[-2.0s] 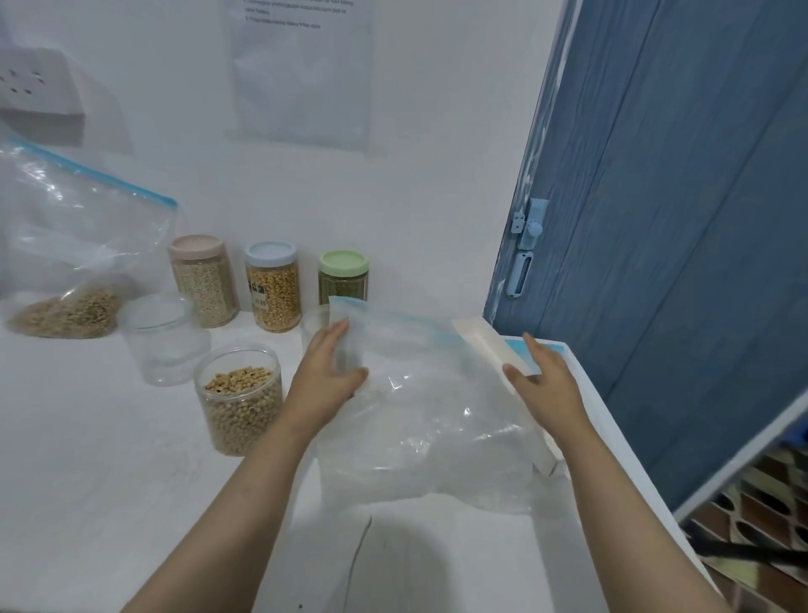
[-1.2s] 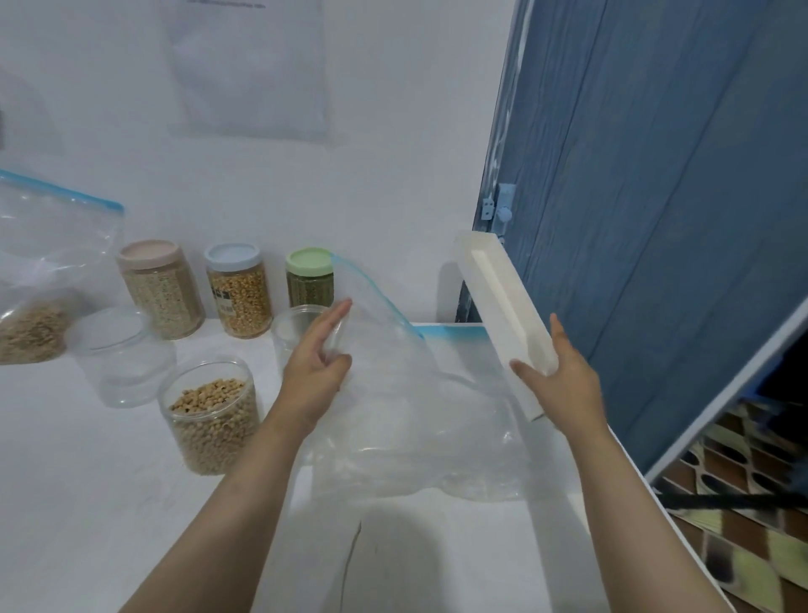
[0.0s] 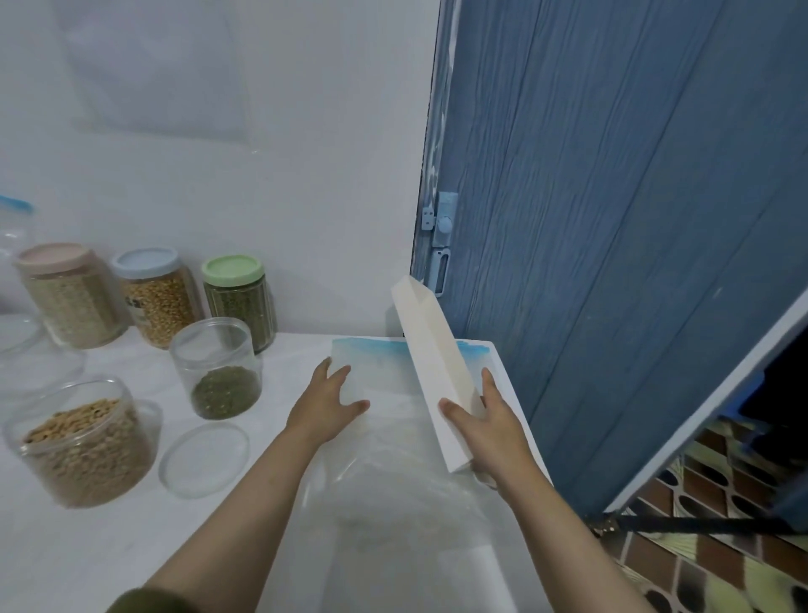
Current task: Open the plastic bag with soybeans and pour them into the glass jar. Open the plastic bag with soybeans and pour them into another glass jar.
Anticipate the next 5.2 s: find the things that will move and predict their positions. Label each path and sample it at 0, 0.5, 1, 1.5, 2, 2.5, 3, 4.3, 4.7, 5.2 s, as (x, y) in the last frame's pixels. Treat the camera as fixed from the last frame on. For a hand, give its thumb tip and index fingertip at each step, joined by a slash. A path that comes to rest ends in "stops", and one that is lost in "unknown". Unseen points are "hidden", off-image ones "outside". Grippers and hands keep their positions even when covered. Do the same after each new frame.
long white box: (437, 367) (429, 387) (416, 384) (418, 384) (436, 393) stops
clear jar filled with soybeans: (83, 444) (83, 444) (83, 444) (83, 444) (83, 444) (91, 443) (83, 459) (31, 506) (46, 477) (57, 434)
round clear jar lid: (205, 459) (205, 459) (205, 459) (205, 459) (202, 457) (200, 455) (182, 436) (49, 460) (67, 433) (79, 393)
left hand: (369, 396)/(345, 362) (384, 451)/(352, 420) (382, 455)/(352, 417) (363, 442)/(349, 411) (217, 390)/(226, 352) (54, 393)/(61, 363) (32, 424)/(56, 386) outside/(38, 422) (28, 428)/(44, 401) (52, 385)/(60, 375)
right hand: (443, 398)/(489, 365) (431, 421)/(474, 380) (425, 426)/(455, 379) (430, 413)/(451, 375) (324, 385)/(326, 343) (155, 473)/(207, 424) (125, 443)/(215, 399) (61, 450)/(82, 432) (96, 417)/(105, 397) (109, 375)/(120, 373)

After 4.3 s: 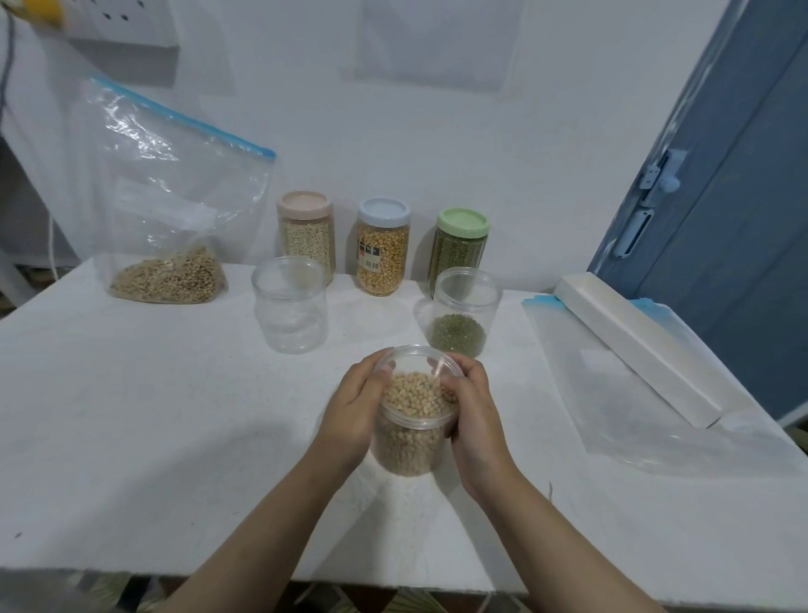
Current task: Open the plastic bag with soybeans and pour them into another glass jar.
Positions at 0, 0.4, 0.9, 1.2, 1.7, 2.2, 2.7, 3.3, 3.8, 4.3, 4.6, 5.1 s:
clear jar filled with soybeans: (413, 417) (407, 395) (395, 361) (396, 360) (396, 361) (402, 363) (400, 361) (383, 326) (374, 301) (349, 301) stops
round clear jar lid: (417, 380) (411, 360) (397, 328) (398, 328) (398, 328) (405, 331) (405, 329) (382, 294) (377, 273) (373, 274) stops
empty clear jar: (292, 305) (292, 305) (292, 305) (292, 305) (292, 305) (292, 305) (292, 305) (292, 305) (292, 305) (292, 305) (289, 309) (282, 339)
round clear jar lid: (289, 277) (289, 277) (289, 277) (289, 277) (289, 277) (289, 277) (289, 277) (289, 277) (289, 277) (287, 278) (286, 279) (276, 307)
left hand: (386, 362)/(402, 348) (390, 353)/(388, 332) (381, 319)/(374, 311) (379, 321)/(368, 308) (385, 329)/(377, 305) (383, 326)/(380, 311) (381, 314)/(383, 298) (360, 287)/(349, 271) (359, 271)/(359, 260) (284, 229)/(293, 195) (267, 271)/(269, 247) (246, 308)/(241, 282)
right hand: (438, 372)/(435, 359) (435, 348)/(432, 331) (418, 313)/(426, 312) (421, 314)/(426, 311) (417, 316)/(414, 306) (423, 323)/(424, 308) (429, 322)/(427, 304) (401, 286)/(402, 276) (399, 266)/(396, 259) (348, 231)/(356, 205) (288, 266)/(305, 246) (275, 303)/(312, 283)

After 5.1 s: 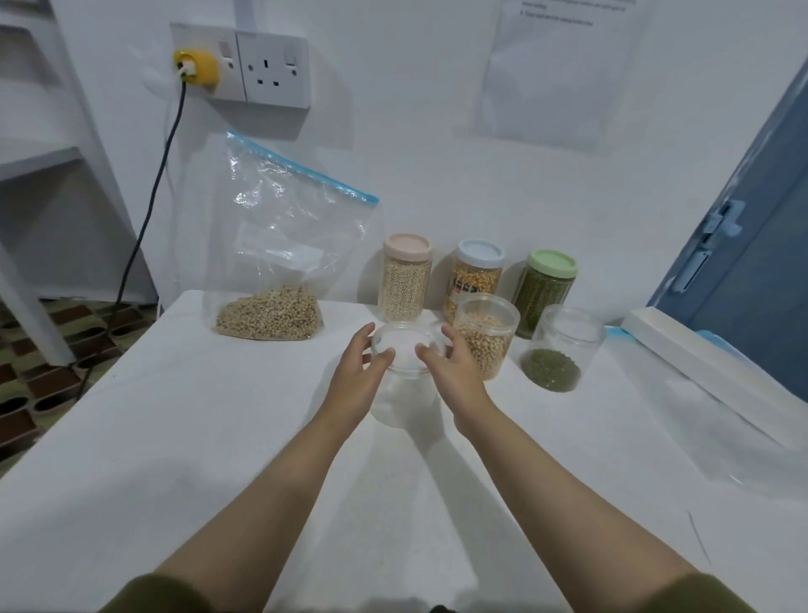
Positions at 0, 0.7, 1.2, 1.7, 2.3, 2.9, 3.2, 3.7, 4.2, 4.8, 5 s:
empty clear jar: (407, 375) (405, 395) (408, 400) (410, 400) (409, 398) (409, 400) (409, 398) (410, 398) (410, 398) (456, 403) (481, 400)
round clear jar lid: (408, 345) (408, 363) (411, 369) (414, 368) (413, 367) (413, 368) (413, 366) (415, 364) (413, 367) (540, 373) (572, 417)
left hand: (389, 347)/(375, 322) (386, 365)/(385, 341) (401, 398)/(388, 351) (399, 400)/(385, 352) (402, 400)/(385, 348) (402, 400)/(384, 346) (402, 400)/(384, 346) (401, 401)/(386, 347) (401, 401)/(383, 345) (465, 409)/(420, 358) (493, 405)/(444, 360)
right hand: (420, 343)/(441, 322) (431, 356)/(426, 339) (420, 375)/(436, 345) (442, 383)/(452, 358) (445, 378)/(444, 358) (435, 383)/(445, 353) (425, 382)/(441, 343) (420, 375)/(447, 336) (413, 396)/(434, 345) (535, 401)/(565, 357) (570, 435)/(599, 407)

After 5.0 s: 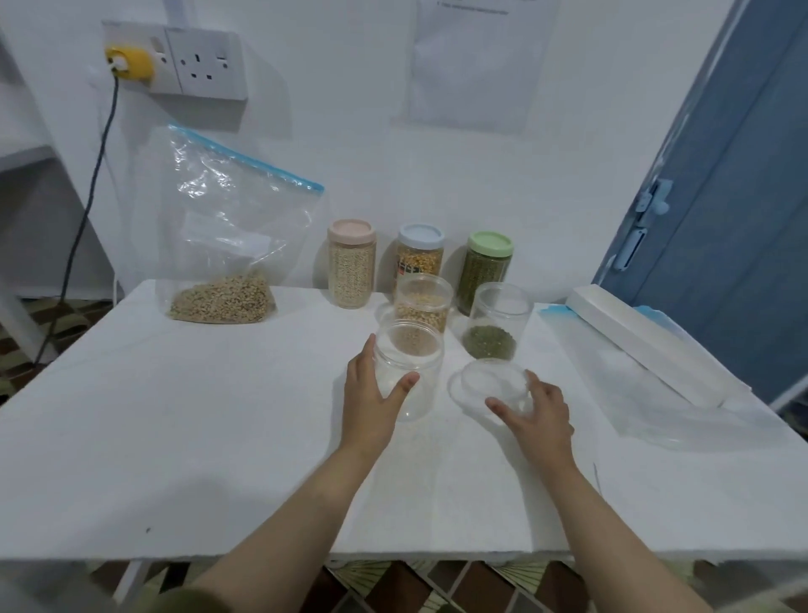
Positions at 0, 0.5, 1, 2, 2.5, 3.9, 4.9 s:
empty clear jar: (408, 369) (423, 363) (415, 369) stops
clear zip bag of soybeans: (235, 230) (235, 230) (235, 230) (234, 238) (265, 295) (236, 401) (207, 395)
left hand: (413, 372)/(372, 333) (432, 366)/(385, 330) (319, 250)/(295, 235) (191, 243)/(173, 214) (205, 301)/(186, 260) (231, 367)/(205, 321) (307, 270)/(305, 263)
right hand: (486, 397)/(523, 374) (485, 395)/(523, 375) (411, 256)/(409, 247) (252, 254)/(280, 219) (301, 305)/(320, 253) (323, 311)/(331, 277) (325, 283)/(323, 261)

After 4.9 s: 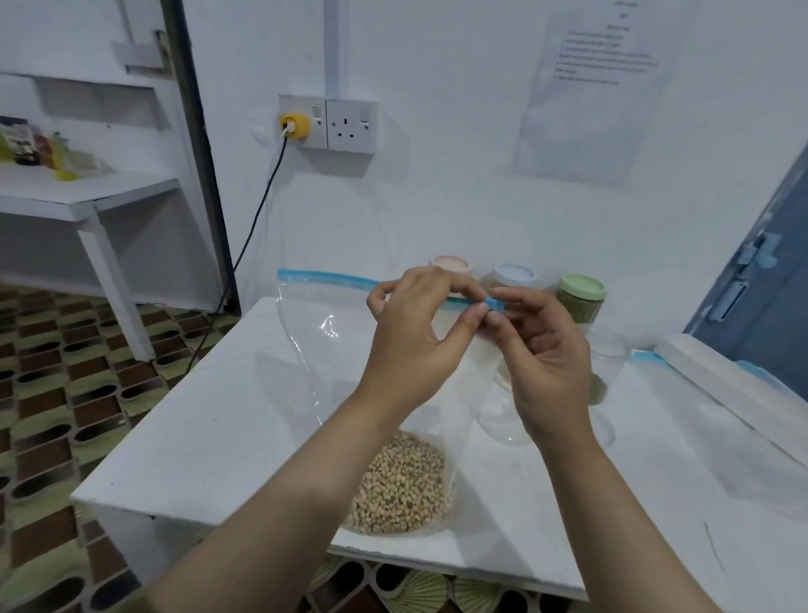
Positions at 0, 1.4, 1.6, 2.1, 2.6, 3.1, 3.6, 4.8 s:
clear zip bag of soybeans: (385, 398) (415, 385) (418, 388) (418, 380) (419, 335) (418, 336) (412, 336) (446, 269)
left hand: (483, 303)/(482, 298) (368, 239)/(375, 228) (378, 278)/(365, 249) (366, 338)/(361, 306) (381, 283)/(386, 255) (386, 288)/(395, 256) (338, 320)/(330, 290) (379, 226)/(334, 194)
right hand: (491, 315)/(496, 297) (443, 310)/(430, 292) (440, 303)/(437, 270) (447, 295)/(450, 256) (481, 304)/(483, 262) (469, 295)/(466, 253) (474, 295)/(481, 247) (532, 254)/(549, 213)

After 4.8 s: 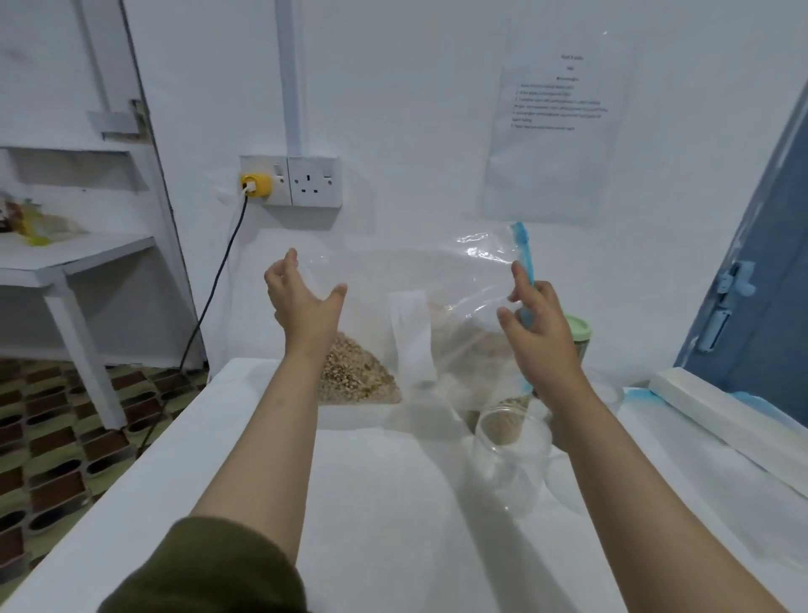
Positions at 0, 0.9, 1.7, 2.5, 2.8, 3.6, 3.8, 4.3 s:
clear zip bag of soybeans: (414, 329) (433, 325) (437, 321) (446, 324) (449, 324) (452, 321) stops
left hand: (344, 283)/(294, 253) (365, 248)/(325, 210) (373, 239)/(339, 198) (394, 232)/(362, 186) (400, 229)/(367, 182) (408, 223)/(378, 177) (412, 224)/(383, 177) (418, 222)/(391, 174)
right hand: (505, 304)/(518, 260) (526, 340)/(546, 292) (528, 342)/(550, 295) (537, 352)/(566, 305) (541, 354)/(568, 308) (543, 356)/(570, 311) (544, 356)/(570, 312) (545, 361)/(578, 314)

